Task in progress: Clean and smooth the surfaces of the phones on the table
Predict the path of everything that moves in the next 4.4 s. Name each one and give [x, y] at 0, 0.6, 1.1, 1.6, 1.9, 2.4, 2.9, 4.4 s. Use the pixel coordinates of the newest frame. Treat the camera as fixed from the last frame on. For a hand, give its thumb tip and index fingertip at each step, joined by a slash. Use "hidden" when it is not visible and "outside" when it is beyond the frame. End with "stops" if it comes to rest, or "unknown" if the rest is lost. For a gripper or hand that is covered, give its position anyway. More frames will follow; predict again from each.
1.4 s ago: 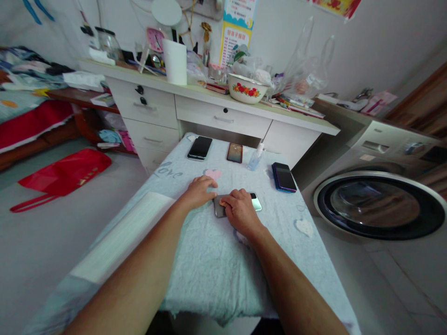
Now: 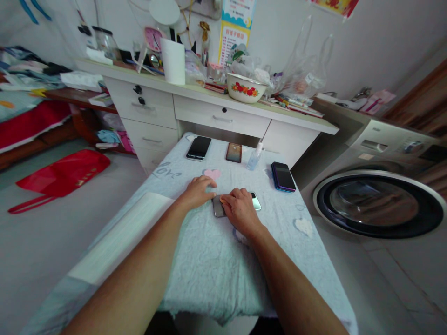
right hand: [224, 204]/[220, 200] [220, 206]/[215, 208] [223, 203]/[217, 202] stops

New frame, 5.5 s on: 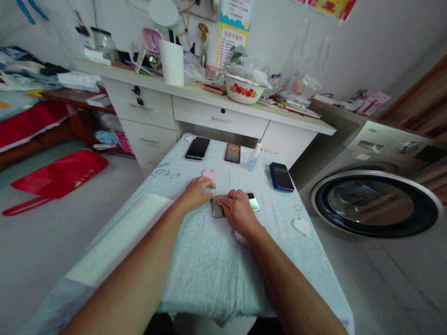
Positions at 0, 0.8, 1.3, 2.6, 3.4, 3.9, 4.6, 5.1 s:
small orange cleaning cloth: [221, 202] [227, 198] [233, 195] [238, 194] [240, 197] [250, 195] [259, 190] [249, 191]
left hand: [213, 194]/[215, 190] [213, 195]/[215, 190] [213, 195]/[215, 190] [215, 197]/[216, 195] [218, 206]/[217, 198] [219, 209]/[217, 201] [226, 205]/[223, 198] [226, 202]/[226, 196]
right hand: [223, 204]/[218, 203] [229, 198]/[225, 197] [234, 195]/[231, 194] [240, 193]/[237, 194] [243, 199]/[238, 198] [252, 195]/[248, 194] [262, 191]/[256, 190] [253, 193]/[246, 191]

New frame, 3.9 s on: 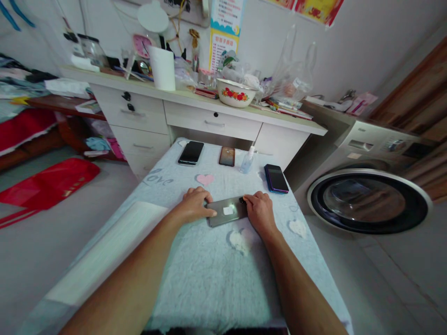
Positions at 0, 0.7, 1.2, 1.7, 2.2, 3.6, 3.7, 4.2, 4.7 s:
silver smartphone: [232, 209] [237, 207] [236, 204] stops
small orange cleaning cloth: [245, 198] [254, 193] [243, 194] [241, 194] [239, 194] hidden hidden hidden [242, 195]
left hand: [214, 214]/[211, 206] [220, 211]/[217, 203] [220, 207]/[219, 201] [223, 206]/[220, 200] [222, 205]/[219, 202] [223, 209]/[219, 204] [224, 209]/[218, 205] [222, 208]/[218, 205] [217, 203]/[215, 201]
right hand: [247, 199]/[243, 197] [256, 194]/[251, 193] [247, 197]/[240, 195] [229, 201]/[225, 198] [243, 197]/[237, 193] [228, 204]/[223, 201] [226, 205]/[220, 199] [232, 204]/[225, 200] [247, 198]/[240, 194]

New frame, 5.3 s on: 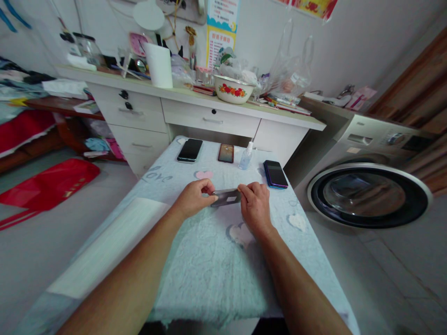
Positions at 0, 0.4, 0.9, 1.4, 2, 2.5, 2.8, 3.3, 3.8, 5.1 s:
small orange cleaning cloth: [240, 189] hidden hidden hidden [247, 186] [251, 185] [255, 185] [259, 186] [257, 186] [255, 190]
right hand: [243, 192]/[238, 190] [227, 196]/[223, 193] [222, 200]/[213, 192] [234, 194]/[228, 191] [251, 189]/[245, 186] [254, 186]/[249, 183] [259, 186]/[254, 182] [259, 187]/[256, 186] [258, 186]/[255, 184] [257, 189]/[252, 195]

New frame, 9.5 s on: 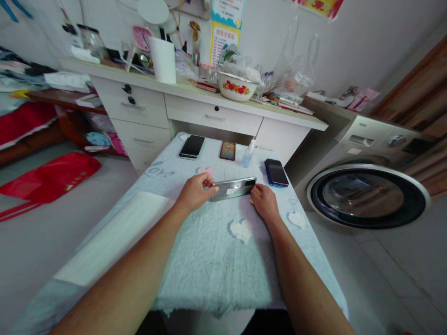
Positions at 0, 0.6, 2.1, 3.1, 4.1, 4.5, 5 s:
small orange cleaning cloth: [252, 192] [252, 192] [252, 192] [255, 186] [237, 183] [232, 187] [261, 180]
left hand: [216, 189]/[213, 188] [216, 189]/[213, 188] [217, 189]/[212, 188] [216, 190]/[213, 188] [218, 191]/[214, 190] [218, 192]/[215, 191] [220, 198]/[217, 196]
right hand: [254, 190]/[251, 189] [254, 190]/[251, 190] [254, 190]/[250, 189] [256, 186]/[254, 181] [239, 189]/[234, 182] [238, 192]/[230, 183] [264, 182]/[259, 178]

